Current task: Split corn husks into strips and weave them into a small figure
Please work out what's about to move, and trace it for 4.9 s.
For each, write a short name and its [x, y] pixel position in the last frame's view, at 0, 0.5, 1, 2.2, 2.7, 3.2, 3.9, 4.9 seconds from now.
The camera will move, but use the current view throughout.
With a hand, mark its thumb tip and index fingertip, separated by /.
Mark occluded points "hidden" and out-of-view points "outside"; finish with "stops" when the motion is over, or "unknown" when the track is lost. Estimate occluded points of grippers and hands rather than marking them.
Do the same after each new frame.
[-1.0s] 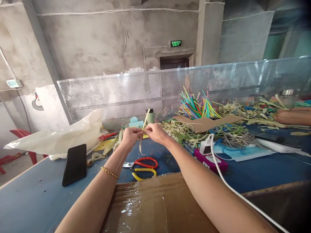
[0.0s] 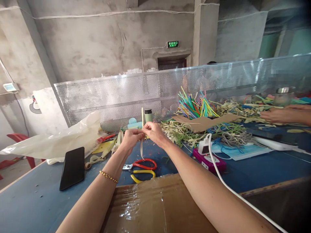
pale corn husk strip piece: [142, 131] [143, 131] [142, 131] [139, 133] [140, 131] [140, 132] [136, 131] [135, 132]
left hand: [147, 135]/[146, 136] [146, 136]/[145, 138] [146, 130]/[145, 134] [141, 134]/[142, 135] [142, 135]/[143, 136] [142, 135]/[142, 137] [139, 132]/[138, 131] [142, 133]/[140, 133]
right hand: [143, 130]/[144, 132] [143, 130]/[145, 131] [142, 129]/[144, 130] [140, 133]/[144, 136] [142, 134]/[144, 136] [142, 134]/[145, 137] [146, 126]/[149, 124] [138, 136]/[142, 139]

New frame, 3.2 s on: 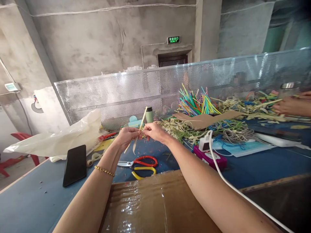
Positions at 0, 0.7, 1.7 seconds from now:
left hand: [142, 132]/[142, 134] [139, 130]/[139, 129] [143, 130]/[140, 130]
right hand: [142, 132]/[145, 134] [146, 124]/[149, 121] [138, 133]/[142, 137]

